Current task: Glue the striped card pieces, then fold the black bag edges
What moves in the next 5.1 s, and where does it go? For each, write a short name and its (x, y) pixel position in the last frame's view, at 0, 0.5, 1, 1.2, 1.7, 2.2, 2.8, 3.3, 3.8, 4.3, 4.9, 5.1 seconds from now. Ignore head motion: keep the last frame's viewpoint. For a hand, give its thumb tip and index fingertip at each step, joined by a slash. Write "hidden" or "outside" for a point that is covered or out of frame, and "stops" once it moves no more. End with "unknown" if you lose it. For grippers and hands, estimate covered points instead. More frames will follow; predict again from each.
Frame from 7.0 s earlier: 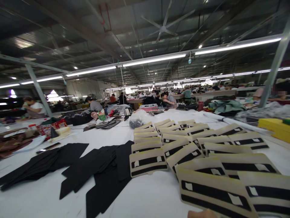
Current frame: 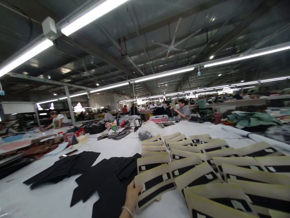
beige card with black stripes: (155, 185) outside outside outside outside outside outside outside outside outside outside outside
left hand: (145, 183)/(142, 179) outside outside outside outside outside outside outside outside outside outside outside

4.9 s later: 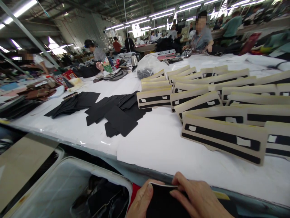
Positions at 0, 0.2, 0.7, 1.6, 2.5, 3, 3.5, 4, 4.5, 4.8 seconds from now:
beige card with black stripes: (163, 185) (163, 186) (163, 188) (171, 193) (173, 197) (175, 203) (171, 195) (179, 192) (178, 196) (174, 196)
black fabric panel: (163, 203) (163, 203) (164, 206) (172, 213) outside outside outside (173, 217) outside outside
left hand: (150, 181)/(161, 187) (152, 182)/(163, 188) (151, 182)/(161, 189) (160, 195)/(162, 202) (170, 201)/(174, 204) (173, 210)/(173, 211) (166, 206)/(167, 209) (166, 205)/(167, 204) (168, 210)/(170, 205) (170, 213)/(173, 207)
right hand: (174, 188)/(174, 189) (174, 189)/(169, 184) (173, 190)/(172, 198) (185, 192)/(189, 204) (183, 195)/(187, 207) (184, 202)/(188, 214) (186, 197)/(182, 196) (185, 197)/(185, 204) (184, 208)/outside (186, 196)/(189, 208)

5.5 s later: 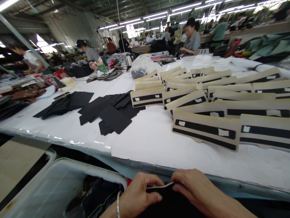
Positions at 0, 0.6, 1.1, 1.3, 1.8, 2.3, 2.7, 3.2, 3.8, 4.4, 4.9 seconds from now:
beige card with black stripes: (165, 186) (172, 184) (175, 185) (175, 186) (177, 184) (175, 187) (179, 188) (177, 188) (187, 182) (189, 182) (193, 183)
black fabric panel: (170, 204) (173, 202) (179, 204) (178, 204) (182, 205) (180, 208) (184, 209) (188, 210) (189, 204) (193, 203) (195, 204)
left hand: (160, 200)/(166, 195) (167, 189)/(170, 196) (166, 192)/(175, 196) (166, 191)/(175, 195) (172, 191)/(176, 194) (172, 190)/(176, 191) (172, 196)/(178, 200) (179, 194)/(184, 196) (175, 188)/(182, 191) (181, 190)/(186, 189) (188, 189)/(195, 189)
right hand: (177, 186)/(174, 190) (181, 185)/(179, 189) (185, 185)/(186, 192) (185, 184)/(186, 192) (186, 185)/(184, 190) (188, 194)/(182, 192) (187, 188)/(183, 187) (185, 186)/(188, 192) (202, 185)/(200, 184) (199, 183)/(209, 191) (199, 184)/(208, 192)

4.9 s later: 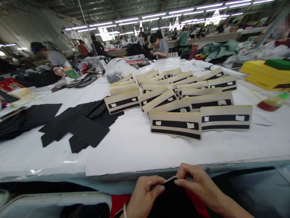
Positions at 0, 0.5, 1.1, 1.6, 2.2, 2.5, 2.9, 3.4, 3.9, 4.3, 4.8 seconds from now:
beige card with black stripes: (169, 180) (170, 179) (169, 179) (171, 179) (165, 180) (164, 180) (160, 176) (159, 182) (160, 183) (154, 174) (151, 173)
black fabric panel: (172, 200) (171, 200) (173, 200) (172, 202) (167, 203) (166, 202) (160, 201) (158, 205) (162, 207) (158, 198) (159, 191)
left hand: (165, 187)/(172, 185) (165, 187)/(174, 185) (168, 185)/(173, 189) (169, 183)/(171, 192) (165, 181)/(169, 192) (162, 189)/(165, 192) (159, 181)/(158, 191) (156, 193)/(160, 192) (157, 190)/(159, 194) (150, 182)/(152, 187) (150, 180)/(149, 186)
right hand: (174, 180)/(182, 184) (175, 177)/(180, 184) (175, 183)/(172, 177) (170, 180)/(180, 188) (164, 178)/(173, 186) (168, 185)/(168, 187) (160, 174)/(170, 183) (162, 187)/(166, 189) (161, 183)/(167, 190) (168, 178)/(168, 175) (169, 179)/(168, 177)

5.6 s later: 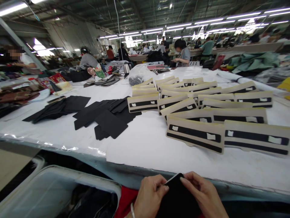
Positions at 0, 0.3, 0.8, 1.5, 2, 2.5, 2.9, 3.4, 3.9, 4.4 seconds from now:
beige card with black stripes: (172, 178) (173, 176) (174, 177) (175, 180) (179, 181) (182, 182) (184, 184) (185, 187) (181, 185) (182, 184)
black fabric panel: (177, 198) (174, 200) (177, 201) (182, 202) (184, 203) (186, 205) (187, 205) (190, 208) (186, 207) (185, 207)
left hand: (166, 187)/(170, 193) (164, 184)/(167, 189) (166, 193)/(172, 192) (175, 193)/(179, 198) (182, 197)/(189, 191) (177, 199)/(192, 187) (180, 202)/(193, 193) (183, 204)/(191, 200) (184, 190)/(184, 200) (182, 189)/(181, 200)
right hand: (180, 177)/(182, 185) (177, 190)/(176, 192) (184, 179)/(185, 185) (183, 180)/(190, 189) (184, 186)/(193, 190) (184, 186)/(195, 191) (186, 190)/(196, 192) (186, 189)/(187, 193) (184, 182)/(185, 193) (181, 184)/(187, 193)

